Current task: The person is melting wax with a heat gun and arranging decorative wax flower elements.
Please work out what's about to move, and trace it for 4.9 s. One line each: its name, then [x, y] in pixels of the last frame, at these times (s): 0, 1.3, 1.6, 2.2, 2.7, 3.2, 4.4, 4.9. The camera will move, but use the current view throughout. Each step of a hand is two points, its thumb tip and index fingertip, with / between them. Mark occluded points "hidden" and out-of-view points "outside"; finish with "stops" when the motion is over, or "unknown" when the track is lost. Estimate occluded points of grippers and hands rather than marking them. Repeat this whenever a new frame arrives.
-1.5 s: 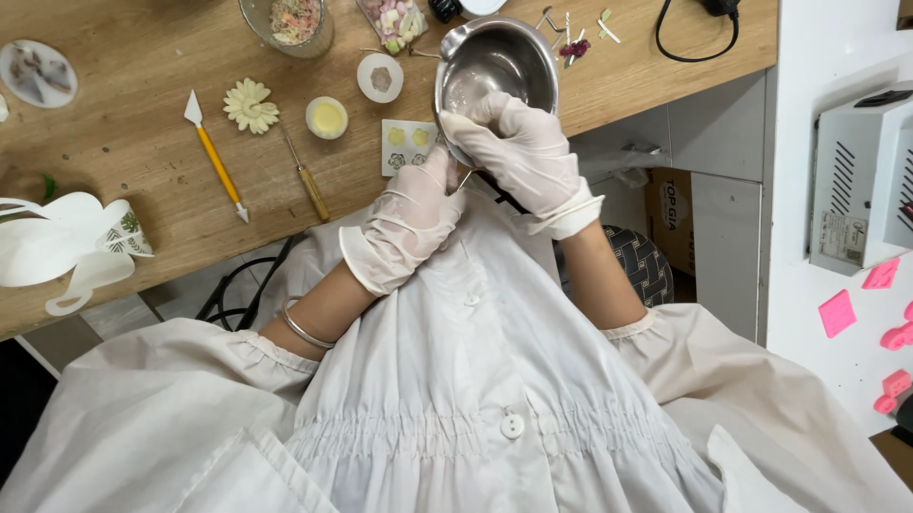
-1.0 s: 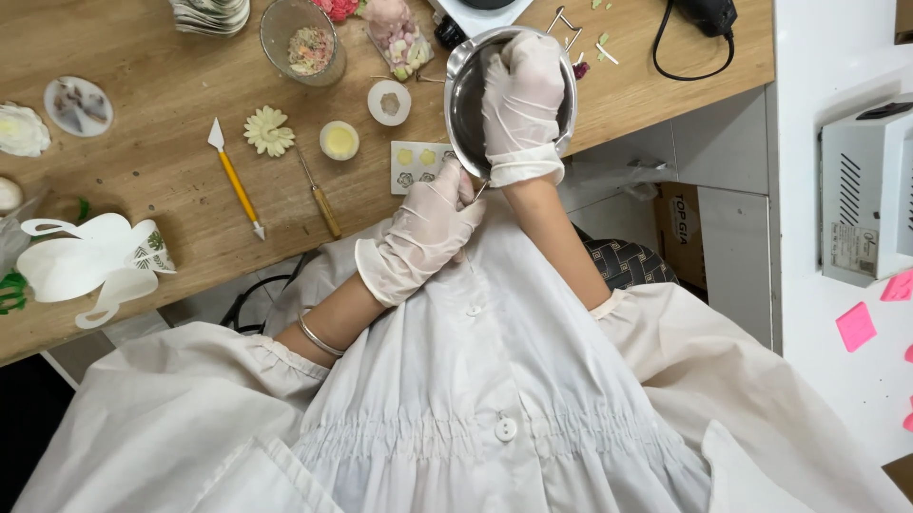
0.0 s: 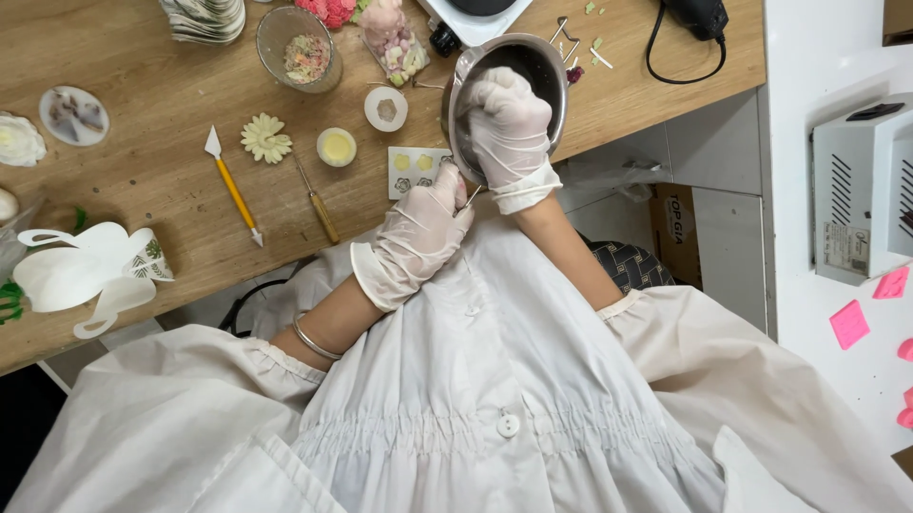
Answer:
steel melting pot: [506, 107] [470, 88] [376, 80] [304, 102] [303, 112] [330, 105] [411, 163] [287, 217]
crumpled white tissue: [471, 94] [531, 100] [589, 85] [534, 73] [495, 77] [460, 60] stops
left hand: [470, 205]/[456, 192] [454, 182]/[437, 170] [396, 194]/[374, 197] [355, 212]/[327, 219] [353, 221]/[331, 232] [364, 217]/[344, 225] [367, 265]/[347, 258] [263, 334]/[247, 326]
right hand: [480, 101]/[469, 93] [534, 106]/[533, 90] [602, 102]/[600, 87] [546, 87]/[537, 81] [515, 72]/[509, 88] [532, 50]/[525, 88] [558, 309]/[550, 321] [426, 312]/[426, 310]

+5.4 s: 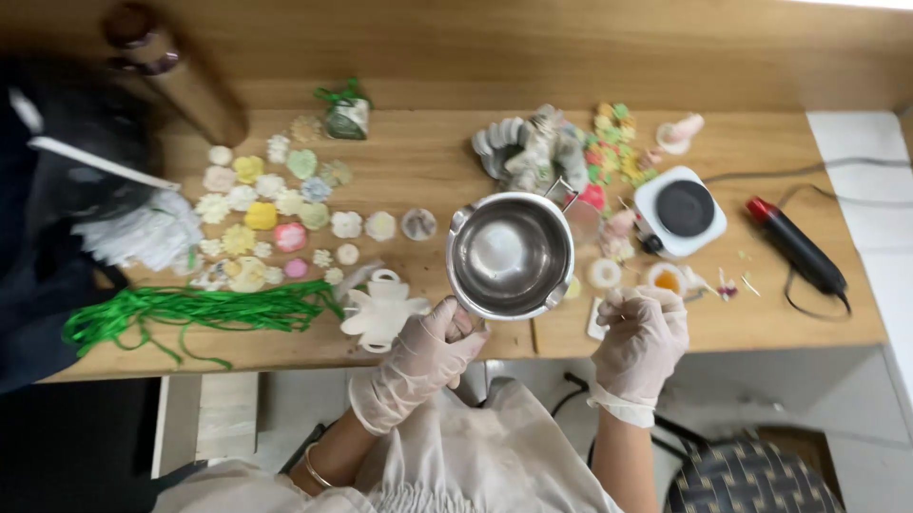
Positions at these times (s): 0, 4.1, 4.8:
steel melting pot: [509, 255] [1, 213] [40, 218]
left hand: [488, 339]/[467, 337] [5, 298]/outside [19, 313]/[25, 304]
right hand: [636, 300]/[642, 299] outside [143, 227]/[151, 229]

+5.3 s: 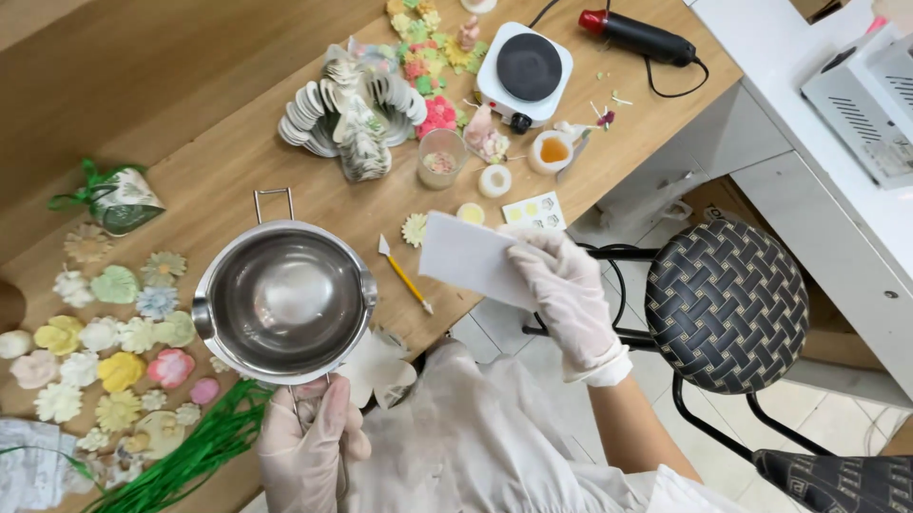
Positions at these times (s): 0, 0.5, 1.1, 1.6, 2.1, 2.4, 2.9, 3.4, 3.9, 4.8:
steel melting pot: [285, 301] [368, 237] [395, 203] [456, 180] [451, 167] [436, 173] [474, 82] [514, 51] [524, 51] [529, 52]
folded white paper sheet: [474, 259] [534, 229] [518, 168] stops
pink wax bear figure: [481, 125] [481, 125] [481, 125] [504, 116] [497, 117] [502, 101] [585, 30] [604, 50] [610, 53] [609, 45]
white wax tag with flowers: [492, 147] [492, 147] [492, 147] [510, 142] [511, 144] [509, 136] [560, 104] [566, 120] [581, 126] [590, 125]
left hand: [341, 385]/[334, 385] [427, 312]/[422, 317] [450, 263]/[443, 270] [528, 228]/[519, 236] [511, 217]/[503, 229] [493, 216]/[485, 230] [563, 114]/[519, 130] [606, 80]/[548, 84] [612, 86]/[557, 89] [616, 84]/[565, 88]
right hand: [511, 256]/[503, 243] [535, 244]/[532, 243] [540, 132]/[539, 126] [513, 116]/[490, 104] [513, 125]/[510, 115] [519, 111]/[512, 97] [587, 35]/[588, 34] [616, 30]/[606, 33] [619, 30]/[603, 36] outside/[638, 40]

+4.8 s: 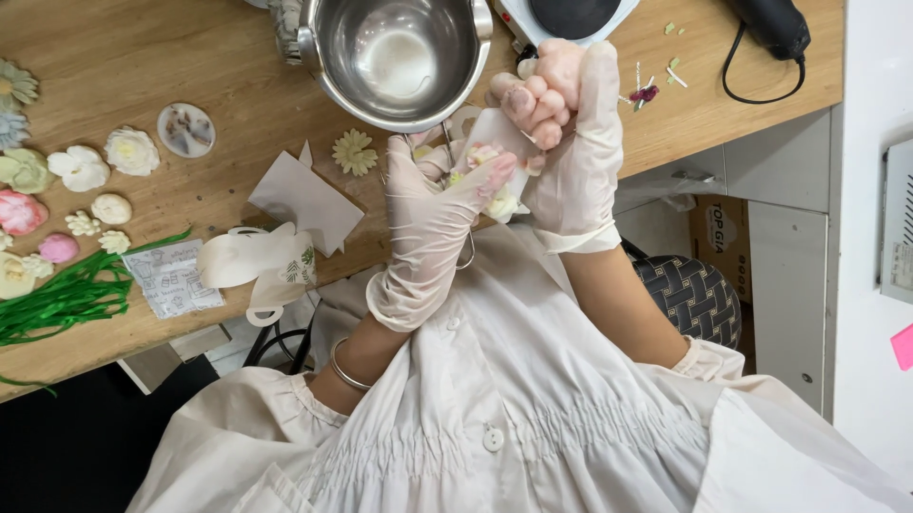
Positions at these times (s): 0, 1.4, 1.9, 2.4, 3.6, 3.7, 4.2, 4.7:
steel melting pot: [395, 51] [242, 93] [225, 97] [224, 74] [233, 74] [218, 80] stops
pink wax bear figure: [542, 90] [521, 81] [513, 113] [507, 122] [459, 136] [452, 133] [436, 153] [375, 128]
white wax tag with flowers: [492, 168] [357, 162] [323, 159] [321, 132] [305, 135] [289, 140] stops
white candle wick: hidden hidden hidden hidden hidden hidden [457, 98] [380, 77]
left hand: [506, 162]/[451, 120] [350, 165]/[310, 137] [313, 159]/[277, 128] [312, 135]/[276, 105] [311, 143]/[253, 127] [314, 143]/[236, 122] [420, 165]/[407, 133] [247, 72]/[236, 59]
right hand: [615, 49]/[568, 118] [570, 53]/[539, 78] [548, 76]/[534, 99] [534, 90]/[521, 107] [474, 104]/[460, 107] [467, 103]/[451, 104] [443, 120]/[428, 120] [387, 104]/[368, 111]

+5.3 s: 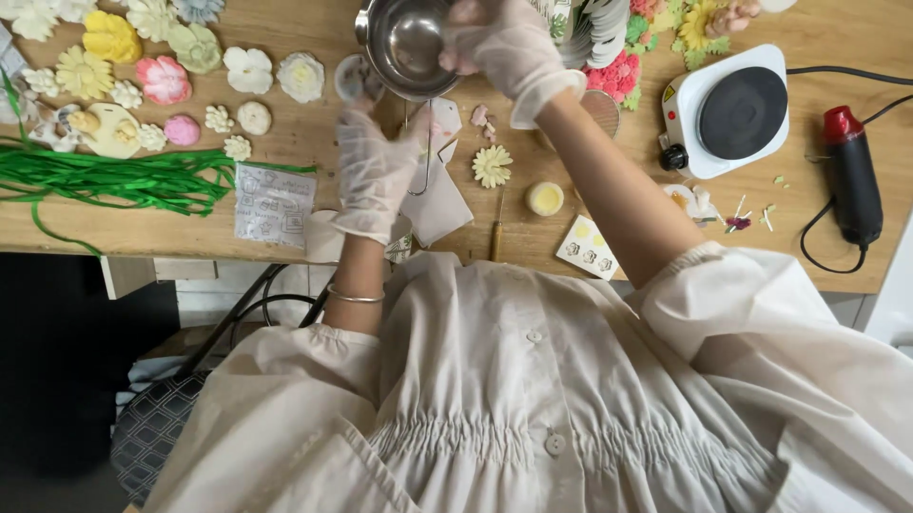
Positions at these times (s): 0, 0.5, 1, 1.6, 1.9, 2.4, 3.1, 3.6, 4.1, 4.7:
steel melting pot: [414, 43] [407, 46] [804, 70] [811, 91] stops
pink wax bear figure: [464, 36] [403, 42] [708, 64] [744, 91] [738, 95] [735, 95] [809, 90] [768, 149] [774, 98] [772, 100]
white candle wick: hidden hidden hidden hidden hidden hidden hidden hidden outside [748, 179]
left hand: [420, 102]/[368, 89] [399, 151]/[381, 148] [608, 150]/[592, 132] [656, 148]/[644, 130] [656, 149]/[640, 105] [541, 175]/[542, 142] [783, 128]/[830, 22] [795, 132]/[802, 119] [777, 118]/[810, 50] [703, 44]/[704, 30]
right hand: [441, 34]/[446, 35] [505, 90]/[497, 68] [634, 167]/[626, 164] [608, 147]/[607, 132] [637, 147]/[624, 140] [739, 109]/[745, 86] [841, 70]/[829, 79] outside outside [730, 197]/[741, 186]

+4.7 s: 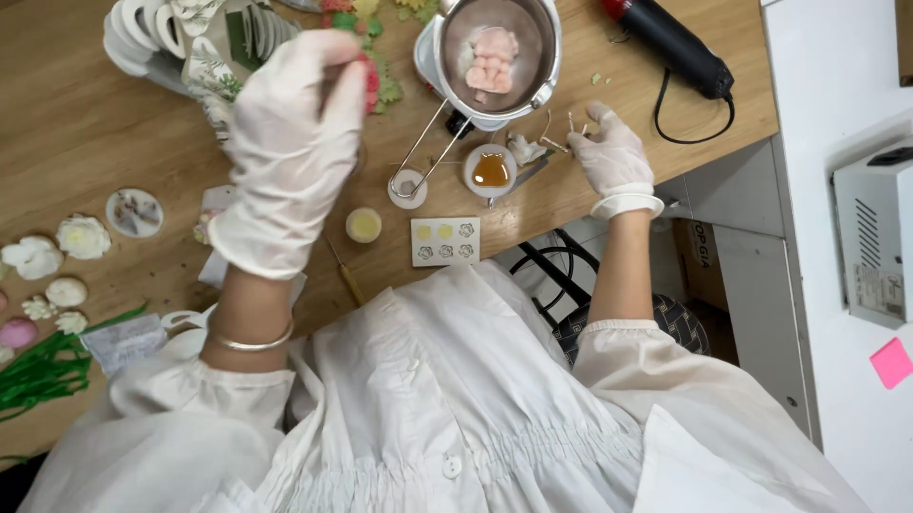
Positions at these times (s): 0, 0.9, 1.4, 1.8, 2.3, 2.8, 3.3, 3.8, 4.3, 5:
white wax tag with flowers: [214, 211] [214, 211] [214, 211] [214, 211] [214, 211] [214, 211] [214, 211] [269, 177] [233, 166] [428, 104]
small pink wax piece: [289, 169] [308, 166] [295, 162] [387, 196] hidden hidden hidden hidden hidden hidden
small pink wax piece: [289, 183] [289, 183] [289, 183] [289, 183] [289, 183] [321, 158] hidden hidden hidden hidden
left hand: [359, 72]/[350, 60] [313, 180]/[306, 153] [308, 168]/[295, 149] [373, 218]/[368, 195] [293, 181]/[273, 158] [341, 152]/[336, 143] [398, 210]/[387, 190] [290, 194]/[229, 162] [258, 174]/[233, 166] [415, 98]/[439, 84]
right hand: [571, 135]/[583, 116] [421, 265]/[414, 222] [414, 262]/[411, 223] [380, 208]/[369, 180] [533, 35]/[551, 9] [452, 122]/[453, 110] [394, 162]/[359, 177] outside [495, 113]/[485, 97] [435, 148]/[465, 59]

